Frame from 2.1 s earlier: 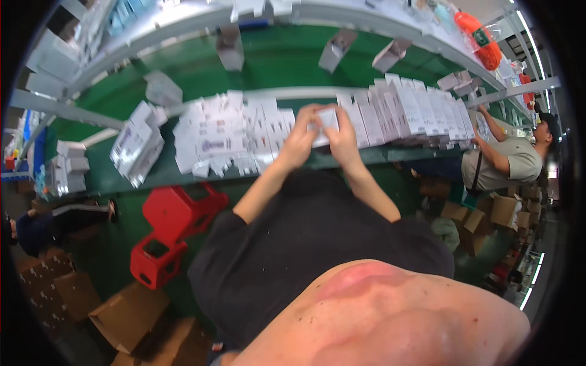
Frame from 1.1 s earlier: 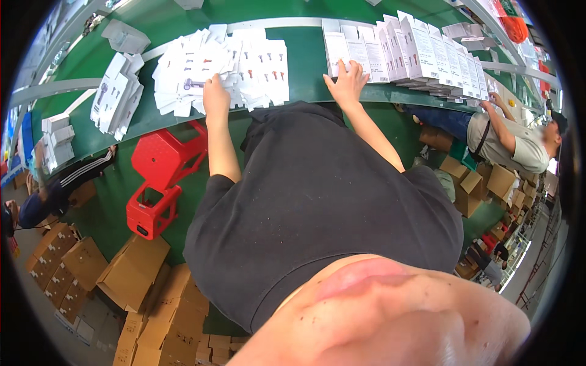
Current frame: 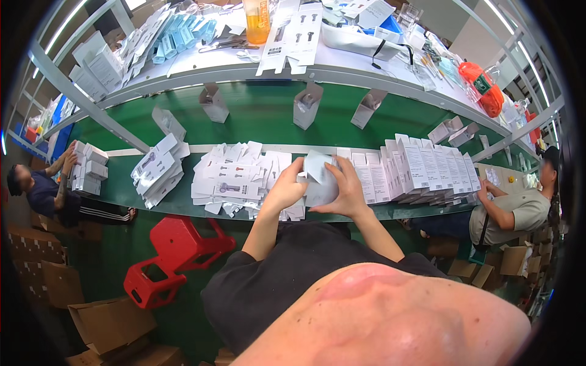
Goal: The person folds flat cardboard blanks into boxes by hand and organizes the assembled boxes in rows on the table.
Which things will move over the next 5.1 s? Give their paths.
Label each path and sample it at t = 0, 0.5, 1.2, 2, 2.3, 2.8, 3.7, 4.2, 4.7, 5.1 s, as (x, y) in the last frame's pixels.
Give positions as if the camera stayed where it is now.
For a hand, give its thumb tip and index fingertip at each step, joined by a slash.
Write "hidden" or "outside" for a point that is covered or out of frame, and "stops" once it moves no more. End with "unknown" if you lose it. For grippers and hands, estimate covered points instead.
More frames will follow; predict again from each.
white cardboard box: (320, 179) (323, 174) (324, 182) (319, 194) (326, 178) (330, 176) (331, 182) stops
white cardboard box: hidden hidden hidden hidden (229, 181) (229, 178) (301, 176) (304, 174) (319, 178) (324, 180)
left hand: (306, 186)/(311, 164) (322, 193)/(313, 157) (317, 178)/(324, 163) (317, 205)/(317, 179) (271, 187)/(251, 173) (257, 198)/(245, 183) (289, 189)/(291, 166) (302, 190)/(302, 157) (319, 175)/(322, 157) (319, 186)/(323, 180)
right hand: (315, 205)/(326, 165) (330, 189)/(335, 161) (334, 178)/(328, 163) (317, 197)/(320, 177) (318, 201)/(323, 184) (323, 201)/(329, 182) (300, 196)/(299, 156) (310, 189)/(314, 160) (328, 177)/(325, 157) (332, 187)/(329, 165)

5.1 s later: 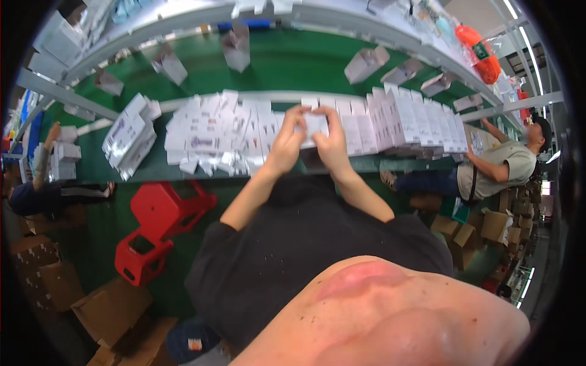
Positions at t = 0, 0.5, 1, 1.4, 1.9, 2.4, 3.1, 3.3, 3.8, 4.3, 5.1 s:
white cardboard box: (313, 129) (313, 145) (365, 124) (368, 123) (370, 127) stops
white cardboard box: hidden hidden hidden (202, 135) (210, 138) (296, 129) (308, 129) (317, 136) (315, 137) (315, 132) (349, 123)
left hand: (304, 134)/(308, 128) (313, 161)/(312, 132) (240, 135)/(223, 118) (232, 159)/(224, 135) (226, 167)/(224, 147) (269, 146)/(265, 120) (308, 149)/(308, 115) (314, 141)/(316, 116) (308, 133)/(315, 113) (308, 138)/(313, 116) (252, 141)/(240, 123)
right hand: (319, 135)/(315, 111) (312, 149)/(316, 123) (360, 149)/(364, 136) (356, 146)/(366, 135) (290, 174)/(291, 163) (283, 151)/(299, 102) (316, 145)/(319, 114) (316, 134)/(316, 113) (323, 130)/(317, 113) (322, 133)/(316, 115) (337, 147)/(347, 133)

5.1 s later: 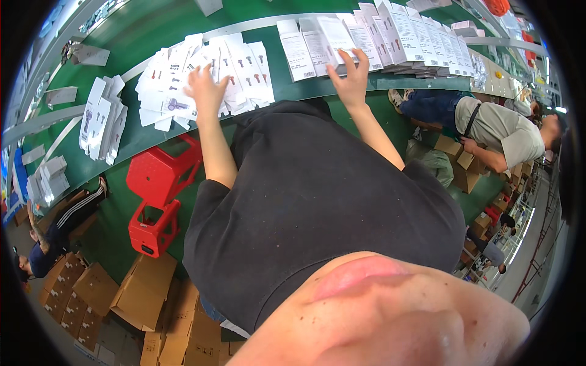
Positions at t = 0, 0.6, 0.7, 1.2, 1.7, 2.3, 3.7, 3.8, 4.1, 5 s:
white cardboard box: (177, 93) (172, 80) (182, 73) (259, 66) (265, 40) (283, 49) (309, 46) (309, 42) (307, 50) (307, 50)
white cardboard box: hidden hidden hidden hidden hidden hidden hidden (174, 96) (183, 87) (256, 54)
left hand: (229, 79)/(211, 63) (196, 102)/(186, 87) (193, 96)/(182, 77) (242, 76)/(236, 55) (271, 64)/(253, 30) (280, 43)/(282, 23) (214, 92)/(191, 88) (215, 95)/(195, 87) (210, 96)/(205, 86) (238, 55)/(225, 31)
right hand: (327, 69)/(336, 53) (283, 85)/(280, 73) (272, 84)/(267, 64) (264, 92)/(255, 40) (283, 51)/(277, 20) (295, 45)/(290, 27) (317, 73)/(325, 63) (311, 73)/(317, 64) (282, 81)/(280, 69) (269, 83)/(265, 30)

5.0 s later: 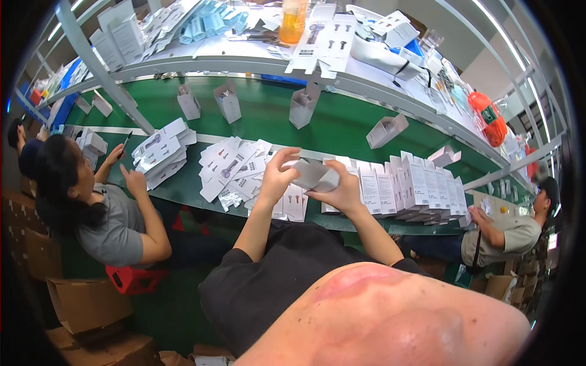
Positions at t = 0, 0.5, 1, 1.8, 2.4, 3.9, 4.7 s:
white cardboard box: (313, 176) (339, 179) (338, 183) (331, 196) (387, 185) (392, 186) (392, 186)
white cardboard box: hidden hidden hidden hidden (236, 170) (316, 194) (318, 219)
left hand: (300, 172)/(297, 150) (330, 182)/(327, 152) (334, 180)/(342, 166) (323, 207)/(328, 182) (236, 167)/(229, 158) (298, 205)/(306, 183) (321, 227)/(322, 194)
right hand: (311, 203)/(321, 161) (342, 177)/(344, 161) (347, 179)/(340, 166) (326, 201)/(337, 178) (379, 209)/(382, 200) (299, 220)/(332, 172) (318, 237)/(333, 203)

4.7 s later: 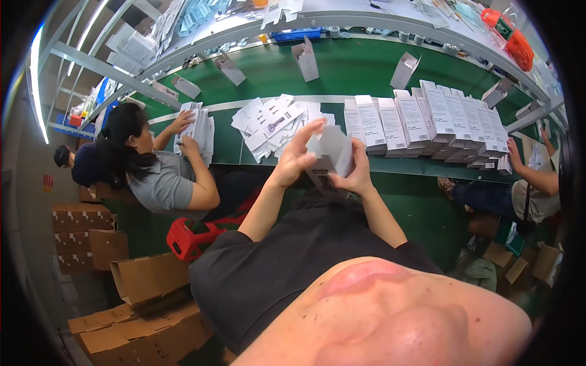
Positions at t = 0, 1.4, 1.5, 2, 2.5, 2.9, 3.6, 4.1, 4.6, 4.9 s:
white cardboard box: (330, 156) (343, 162) (343, 164) (349, 159) (390, 121) stops
white cardboard box: hidden hidden hidden hidden hidden (262, 131) (268, 118) (314, 133) (327, 132) (328, 138)
left hand: (318, 158)/(317, 126) (337, 171)/(339, 142) (338, 175)/(339, 144) (340, 167)/(343, 142) (253, 148)/(251, 137) (266, 163)/(267, 149) (266, 141)/(266, 125) (298, 149)/(301, 130) (326, 153)/(326, 118) (327, 136)/(330, 116)
right hand: (330, 173)/(342, 138) (355, 164)/(350, 141) (355, 166)/(349, 143) (348, 166)/(355, 144) (388, 150)/(391, 142) (368, 160)/(369, 151) (342, 166)/(340, 157) (308, 156)/(320, 114) (331, 147)/(333, 121) (337, 139)/(334, 123)

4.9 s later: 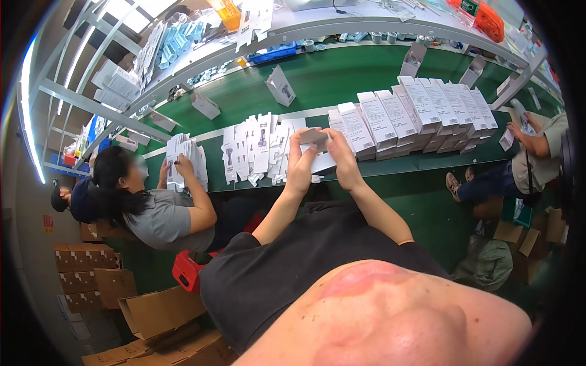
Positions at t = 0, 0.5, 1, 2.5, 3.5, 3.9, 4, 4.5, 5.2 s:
pile of flat white box blanks: (259, 149) (259, 149) (259, 149) (259, 149) (271, 162) (287, 156) (290, 157) (294, 154) (283, 152)
flat white printed box blank: hidden hidden hidden hidden hidden hidden hidden (304, 153) (316, 154)
left hand: (314, 147)/(314, 127) (313, 154)/(315, 135) (325, 169)/(319, 141) (353, 207)/(366, 203) (238, 151)/(225, 156) (282, 148)/(265, 148) (284, 148)/(267, 148) (305, 169)/(287, 156) (309, 161)/(300, 150)
right hand: (325, 148)/(320, 133) (324, 151)/(319, 135) (329, 157)/(323, 138) (310, 156)/(315, 143) (333, 149)/(346, 138) (315, 153)/(319, 142) (322, 153)/(327, 141) (337, 148)/(348, 136) (327, 144)/(323, 139)

